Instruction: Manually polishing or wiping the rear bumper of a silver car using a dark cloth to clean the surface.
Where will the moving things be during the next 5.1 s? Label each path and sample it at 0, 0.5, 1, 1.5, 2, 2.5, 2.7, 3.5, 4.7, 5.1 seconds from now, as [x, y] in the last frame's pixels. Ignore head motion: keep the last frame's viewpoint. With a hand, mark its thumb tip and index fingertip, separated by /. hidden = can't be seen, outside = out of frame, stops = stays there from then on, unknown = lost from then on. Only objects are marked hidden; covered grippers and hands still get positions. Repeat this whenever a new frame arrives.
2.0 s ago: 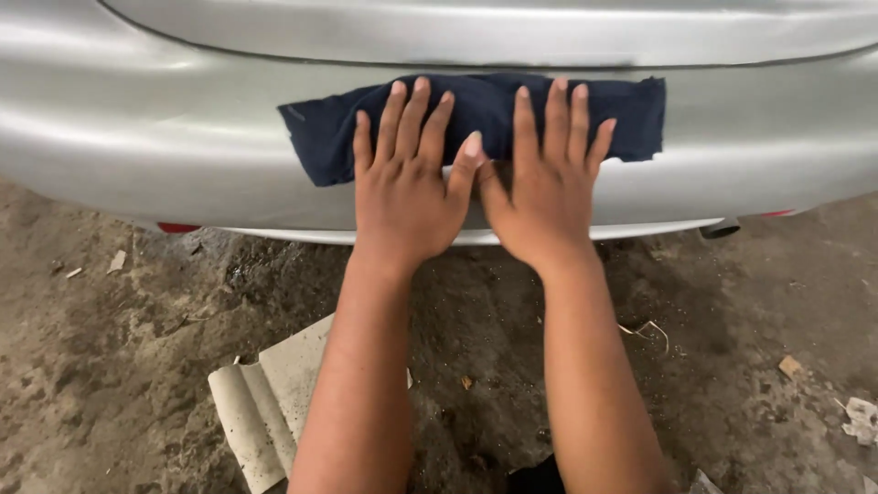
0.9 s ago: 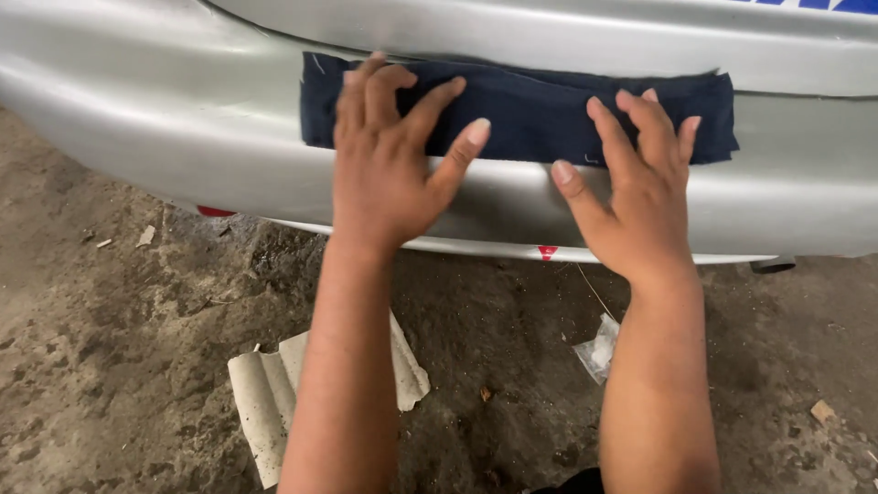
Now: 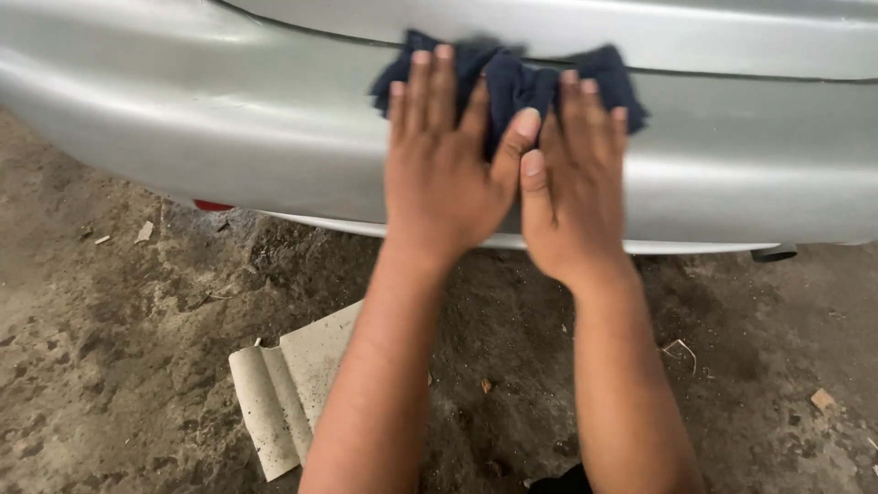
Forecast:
dark navy cloth: [510, 91] [522, 105] [533, 103] [540, 102] [538, 106] [550, 107] [547, 104] [554, 110] [538, 104] [542, 108]
left hand: [521, 125]/[486, 77] [480, 117]/[443, 67] [492, 118]/[468, 69] [487, 116]/[460, 64] [497, 126]/[480, 70] [490, 124]/[478, 69] [454, 111]/[439, 59] [499, 129]/[492, 72] [442, 107]/[432, 57] [513, 142]/[502, 76]
right hand: [541, 155]/[549, 89] [603, 147]/[615, 86] [588, 136]/[610, 87] [612, 133]/[624, 87] [586, 142]/[606, 96] [624, 134]/[633, 87] [669, 131]/[675, 90] [612, 135]/[629, 92] [661, 128]/[665, 89] [577, 147]/[587, 103]

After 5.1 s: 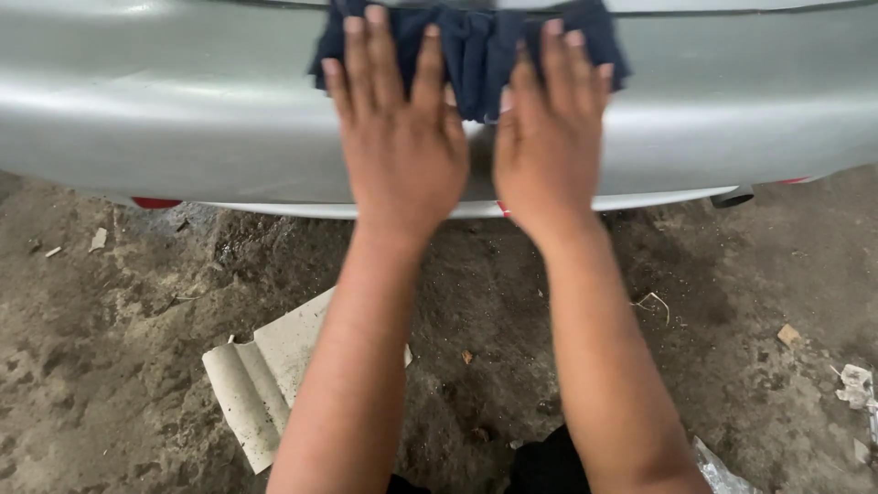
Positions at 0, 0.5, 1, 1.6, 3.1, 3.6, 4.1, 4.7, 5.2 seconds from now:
dark navy cloth: [472, 60] [469, 58] [458, 63] [471, 55] [412, 66] [418, 56] [433, 59] stops
left hand: [444, 99]/[425, 28] [382, 75]/[360, 18] [433, 98]/[410, 26] [373, 72]/[347, 17] [379, 81]/[346, 17] [368, 78]/[333, 13] [327, 69]/[299, 12] [413, 93]/[395, 29] [328, 69]/[301, 15]
right hand: [514, 100]/[520, 52] [581, 76]/[591, 30] [498, 104]/[516, 44] [595, 73]/[612, 25] [456, 106]/[460, 55] [482, 94]/[492, 39] [557, 76]/[554, 37] [468, 107]/[462, 77] [553, 80]/[561, 45]

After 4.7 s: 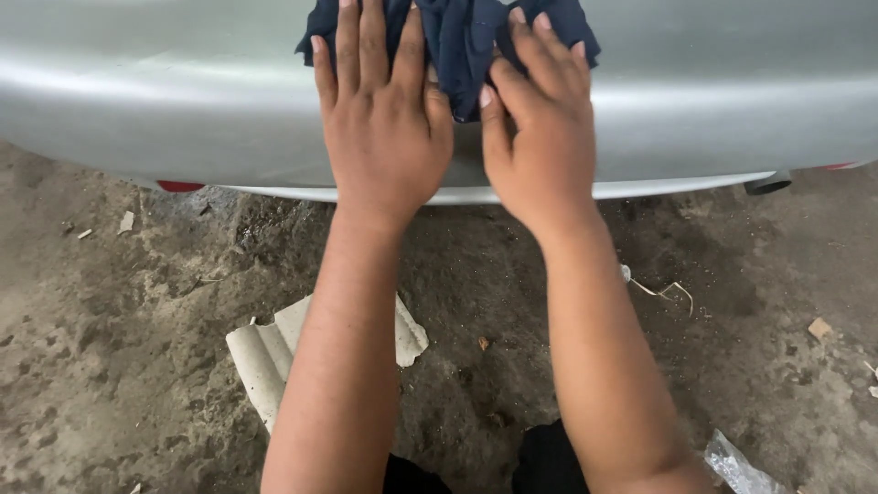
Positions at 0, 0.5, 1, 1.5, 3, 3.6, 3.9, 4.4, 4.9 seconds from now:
dark navy cloth: [454, 47] [454, 41] [460, 49] [455, 43] [476, 109] [471, 96] [468, 154] [470, 88] [469, 148]
left hand: [433, 75]/[416, 6] [347, 50]/outside [419, 69]/[395, 2] [395, 59]/outside [456, 132]/[360, 84] [441, 103]/[339, 53] [454, 174]/[379, 144] [450, 96]/[344, 42] [457, 163]/[374, 133]
right hand: [491, 89]/[485, 57] [581, 59]/[591, 22] [513, 83]/[512, 49] [556, 64]/[555, 36] [519, 132]/[603, 79] [532, 122]/[606, 69] [524, 172]/[579, 132] [544, 109]/[612, 54] [528, 165]/[591, 123]

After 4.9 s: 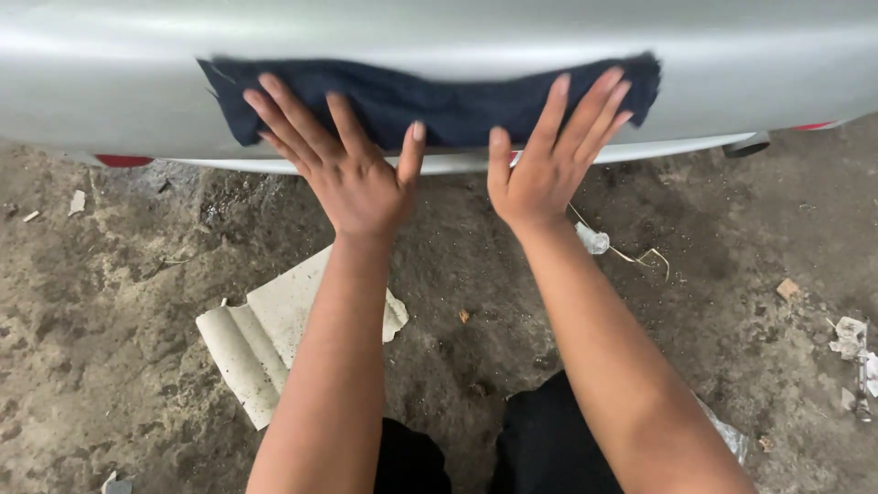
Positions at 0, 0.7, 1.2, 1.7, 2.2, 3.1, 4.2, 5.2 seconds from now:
dark navy cloth: [436, 108] [452, 105] [465, 41] [468, 32] [496, 35] [466, 45] [505, 34] [448, 48]
left hand: [424, 125]/[327, 90] [436, 122]/[352, 80] [440, 63]/outside [372, 51]/outside [411, 57]/outside [400, 54]/outside [409, 56]/outside [423, 58]/outside
right hand: [502, 127]/[568, 78] [509, 127]/[572, 75] [540, 55]/outside [604, 37]/outside [614, 40]/outside [562, 50]/outside [640, 42]/outside [507, 79]/[535, 2]

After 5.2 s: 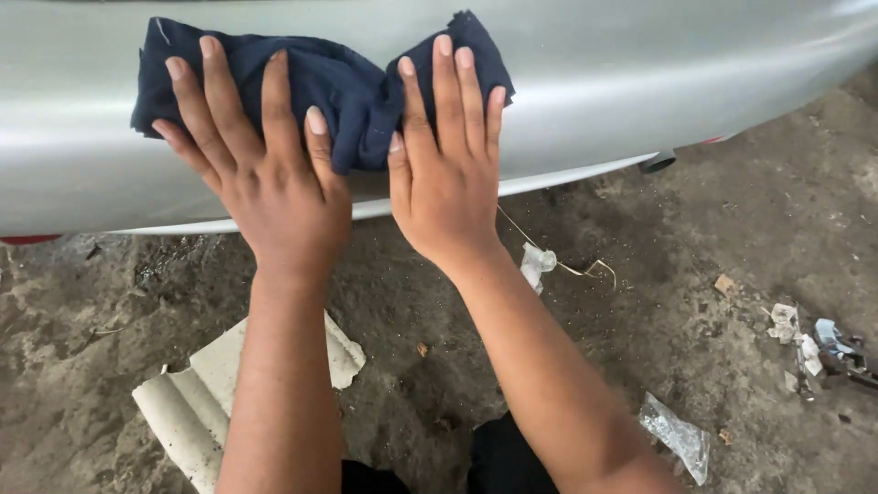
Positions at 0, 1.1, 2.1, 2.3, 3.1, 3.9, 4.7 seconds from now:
dark navy cloth: [343, 103] [371, 92] [374, 103] [418, 93] [398, 101] [411, 102] [457, 93]
left hand: [310, 117]/[280, 55] [317, 114]/[288, 54] [319, 114]/[287, 55] [376, 115]/[346, 52] [396, 115]/[366, 55] [399, 123]/[364, 58] [413, 122]/[383, 59]
right hand: [410, 124]/[423, 54] [500, 84]/[548, 24] [512, 86]/[559, 22] [545, 78]/[598, 25] [437, 133]/[463, 64] [487, 103]/[536, 32] [589, 74]/[636, 24]

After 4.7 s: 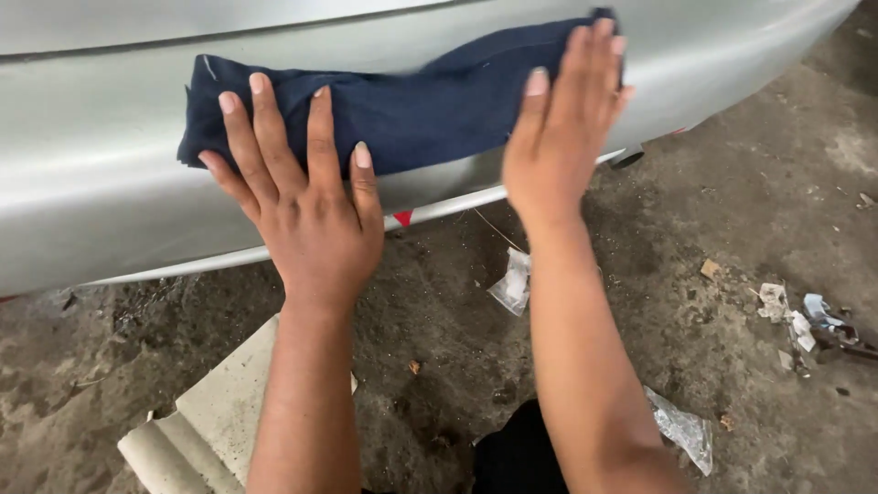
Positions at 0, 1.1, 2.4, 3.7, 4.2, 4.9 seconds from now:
dark navy cloth: [405, 117] [362, 137] [366, 135] [468, 113] [529, 87] [555, 69]
left hand: [358, 151]/[325, 90] [360, 152]/[321, 90] [398, 154]/[320, 98] [451, 148]/[446, 88] [532, 103]/[527, 41] [536, 71]/[551, 8]
right hand: [535, 85]/[576, 33] [401, 176]/[428, 120] [421, 187]/[465, 95] [527, 110]/[571, 54] [556, 135]/[608, 94] [619, 118]/[661, 119]

